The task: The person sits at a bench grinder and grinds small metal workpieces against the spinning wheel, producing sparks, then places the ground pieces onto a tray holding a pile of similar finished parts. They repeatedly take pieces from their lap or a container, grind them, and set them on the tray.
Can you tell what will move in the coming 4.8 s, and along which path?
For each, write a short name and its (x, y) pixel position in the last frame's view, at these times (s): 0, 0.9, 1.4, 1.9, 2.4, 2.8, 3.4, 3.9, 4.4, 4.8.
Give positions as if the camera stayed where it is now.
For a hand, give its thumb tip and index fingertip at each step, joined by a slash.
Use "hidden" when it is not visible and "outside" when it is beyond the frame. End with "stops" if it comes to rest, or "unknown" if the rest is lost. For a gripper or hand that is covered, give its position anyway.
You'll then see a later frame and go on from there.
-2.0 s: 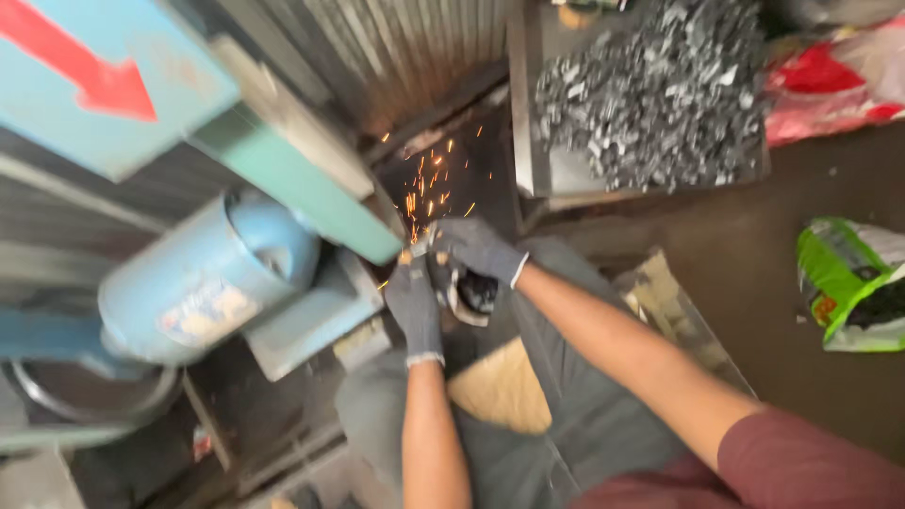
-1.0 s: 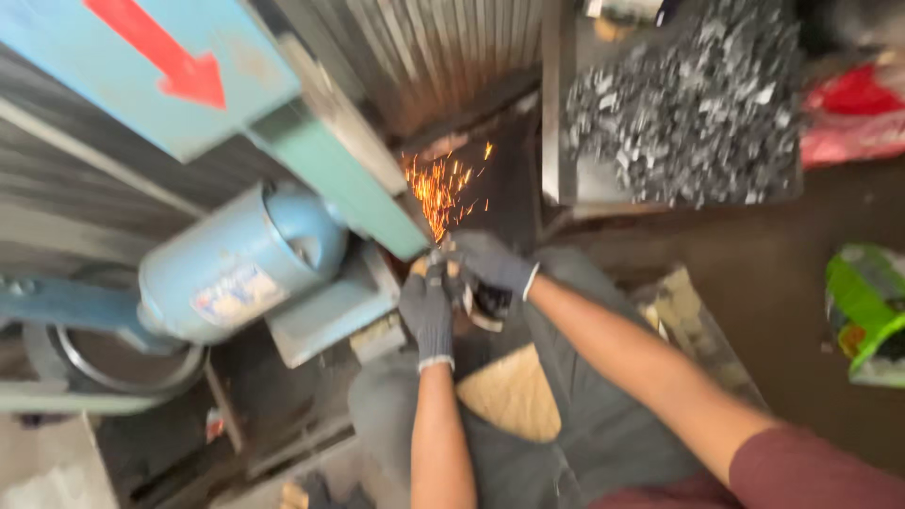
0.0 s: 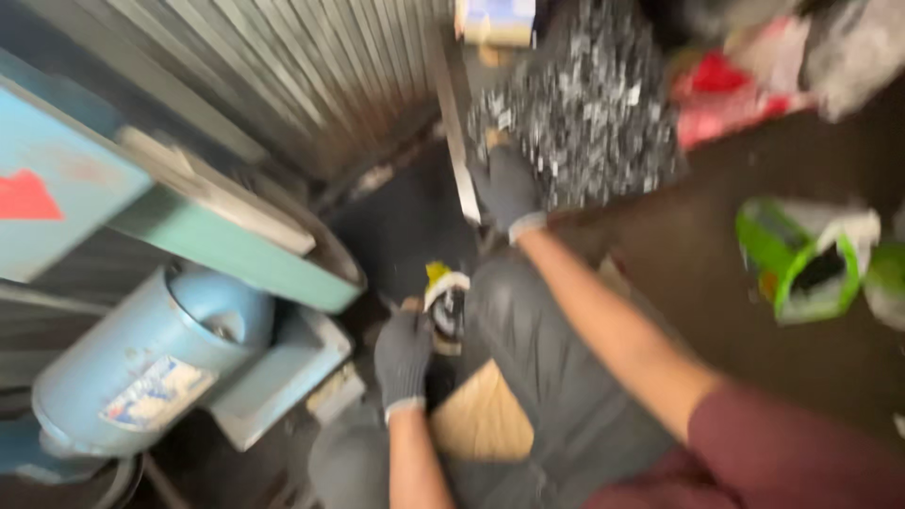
small metal workpiece: hidden hidden (378, 304) (374, 304) (380, 281) (388, 307) (372, 294) (390, 293) (374, 297) (382, 295)
left hand: (427, 312)/(418, 304) (428, 314)/(432, 303) (390, 319)/(384, 320) (377, 309)/(380, 304) (383, 298)/(379, 293) (388, 308)/(375, 296) (369, 306)/(370, 299) (375, 313)/(376, 303) (372, 311)/(374, 332) (378, 304)/(377, 300)
right hand: (465, 181)/(481, 176) (440, 272)/(435, 258) (397, 316)/(391, 312) (384, 299)/(381, 296) (391, 286)/(389, 284) (396, 306)/(397, 294) (393, 295)/(391, 291) (400, 291)/(387, 278) (389, 304)/(391, 300) (388, 293)/(384, 291)

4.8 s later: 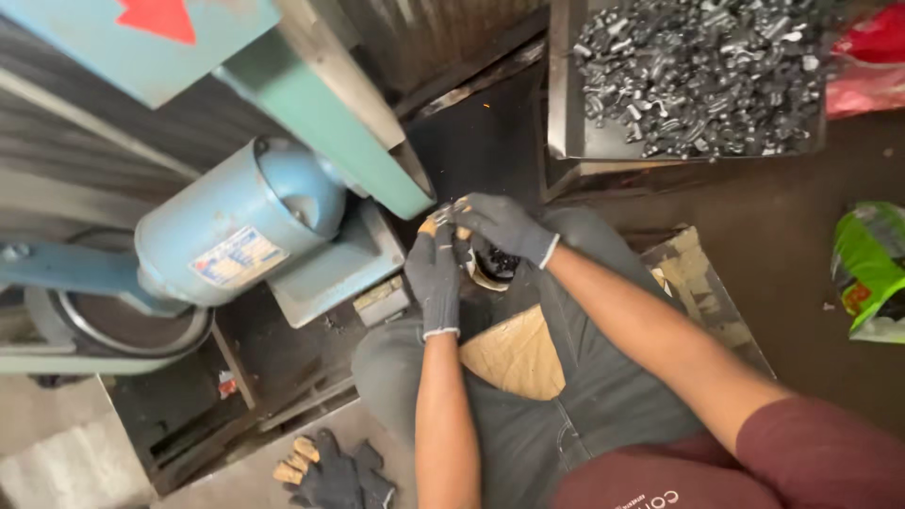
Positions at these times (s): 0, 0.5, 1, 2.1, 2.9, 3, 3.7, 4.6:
small metal workpiece: hidden hidden hidden (463, 223) (444, 219) (443, 218) (452, 223) (449, 200)
left hand: (442, 221)/(441, 217) (445, 226)/(453, 220) (510, 240)/(502, 235) (467, 243)/(460, 232) (443, 233)/(443, 236) (445, 238)/(443, 249) (448, 227)/(437, 216) (443, 209)/(452, 206)
right hand: (451, 213)/(447, 211) (472, 201)/(467, 191) (603, 97)/(597, 67) (473, 235)/(467, 227) (452, 229)/(462, 235) (451, 221)/(455, 226) (462, 224)/(462, 212) (462, 202)/(459, 192)

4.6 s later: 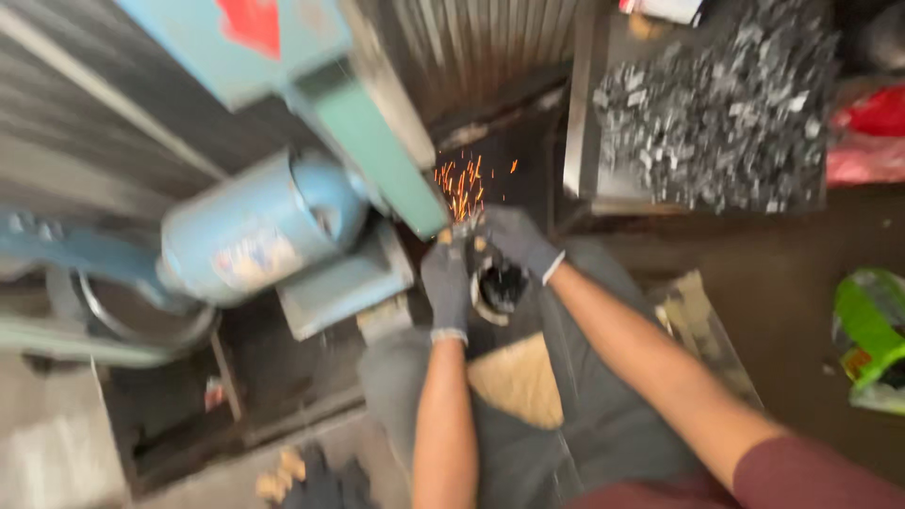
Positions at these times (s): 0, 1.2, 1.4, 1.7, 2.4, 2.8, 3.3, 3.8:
small metal workpiece: hidden hidden hidden hidden hidden (485, 252) (448, 241) (452, 246)
left hand: (458, 236)/(466, 234) (459, 251)/(460, 261) (459, 240)/(455, 249) (459, 250)/(459, 243) (524, 268)/(514, 268) (483, 267)/(479, 257) (449, 261)/(449, 256) (455, 254)/(453, 264)
right hand: (476, 231)/(474, 221) (466, 240)/(463, 237) (473, 232)/(467, 232) (492, 224)/(487, 216) (578, 185)/(596, 158) (492, 256)/(484, 231) (458, 257)/(452, 248) (458, 239)/(455, 241)

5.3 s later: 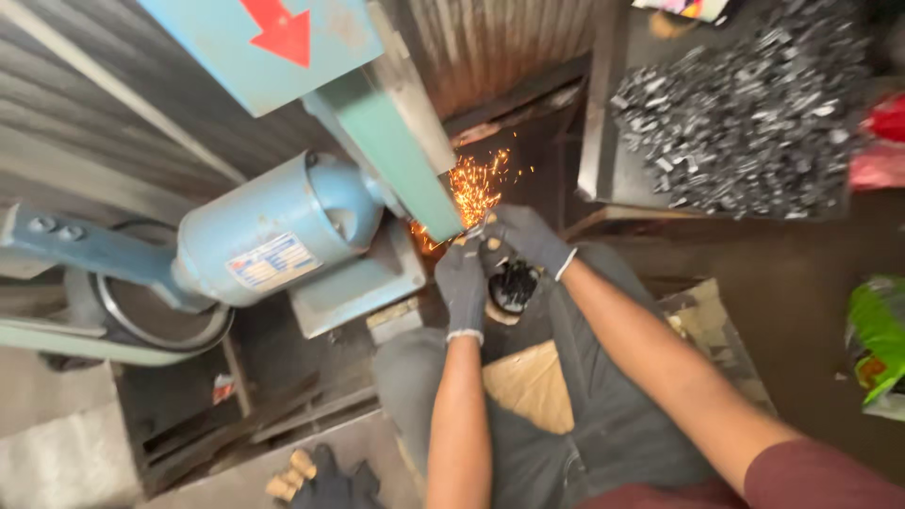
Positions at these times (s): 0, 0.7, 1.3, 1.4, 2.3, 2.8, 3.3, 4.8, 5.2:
small metal workpiece: hidden hidden hidden hidden hidden hidden (516, 267) (477, 227) (476, 251)
left hand: (471, 240)/(471, 245) (463, 256)/(458, 258) (472, 249)/(467, 245) (472, 245)/(470, 247) (535, 275)/(530, 265) (530, 293)/(522, 288) (516, 282)/(511, 259) (476, 246)/(468, 248) (478, 256)/(462, 245)
right hand: (487, 243)/(488, 237) (479, 246)/(480, 254) (478, 235)/(474, 232) (485, 229)/(480, 231) (603, 166)/(624, 150) (617, 181)/(614, 160) (534, 259)/(530, 228) (481, 245)/(481, 239) (485, 256)/(480, 246)

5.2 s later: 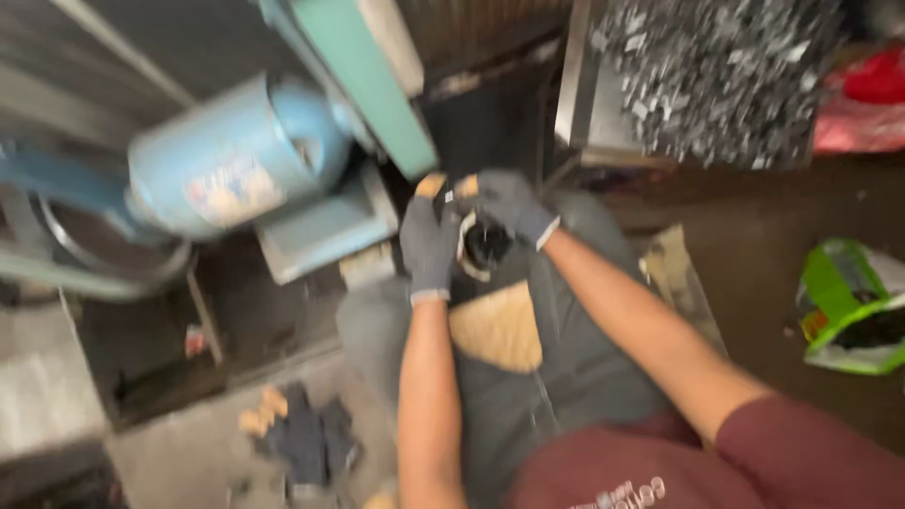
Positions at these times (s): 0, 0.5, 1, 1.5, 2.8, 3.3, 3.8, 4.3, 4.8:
small metal workpiece: (450, 195) (435, 183) (450, 181) (445, 192) hidden hidden hidden hidden hidden
small metal workpiece: hidden hidden hidden hidden hidden hidden (474, 203) (467, 206) (449, 186)
left hand: (451, 200)/(435, 189) (433, 194)/(443, 197) (441, 184)/(448, 187) (440, 203)/(434, 209) (475, 210)/(469, 202) (508, 220)/(508, 209) (482, 221)/(489, 203) (484, 217)/(489, 202) (451, 210)/(450, 200)
right hand: (460, 201)/(455, 191) (453, 191)/(454, 188) (464, 184)/(463, 174) (454, 192)/(455, 196) (560, 70)/(582, 54) (541, 144)/(546, 132) (469, 219)/(466, 187) (480, 213)/(475, 181) (462, 206)/(452, 193)

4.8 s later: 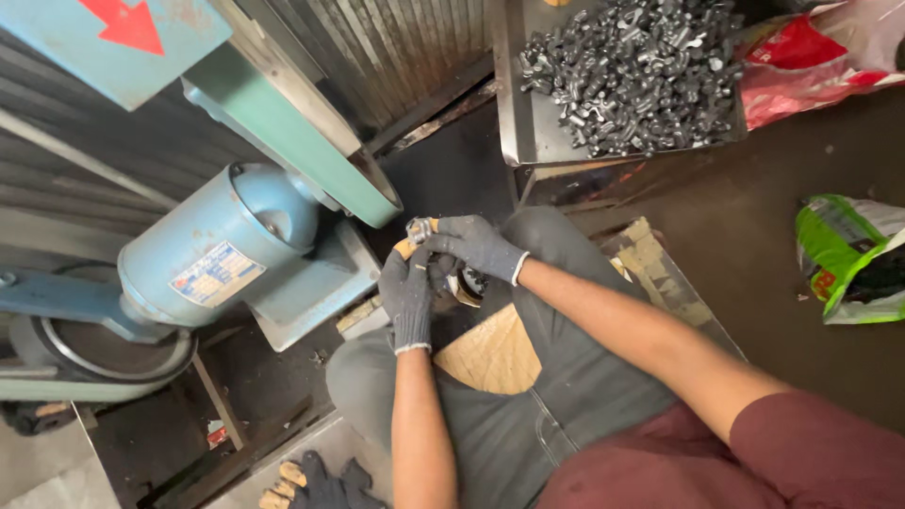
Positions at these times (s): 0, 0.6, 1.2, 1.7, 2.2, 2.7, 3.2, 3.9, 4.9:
left hand: (424, 250)/(422, 241) (413, 249)/(415, 249) (411, 246)/(423, 240) (420, 237)/(423, 242) (423, 246)/(411, 239) (407, 241)/(409, 240) (411, 239)/(415, 230) (407, 241)/(413, 241) (452, 248)/(447, 243)
right hand: (434, 245)/(424, 235) (425, 245)/(420, 243) (422, 214)/(428, 221) (433, 227)/(433, 230) (432, 239)/(429, 227) (425, 231)/(425, 231) (434, 232)/(427, 217) (428, 233)/(429, 236) (515, 101)/(518, 77)

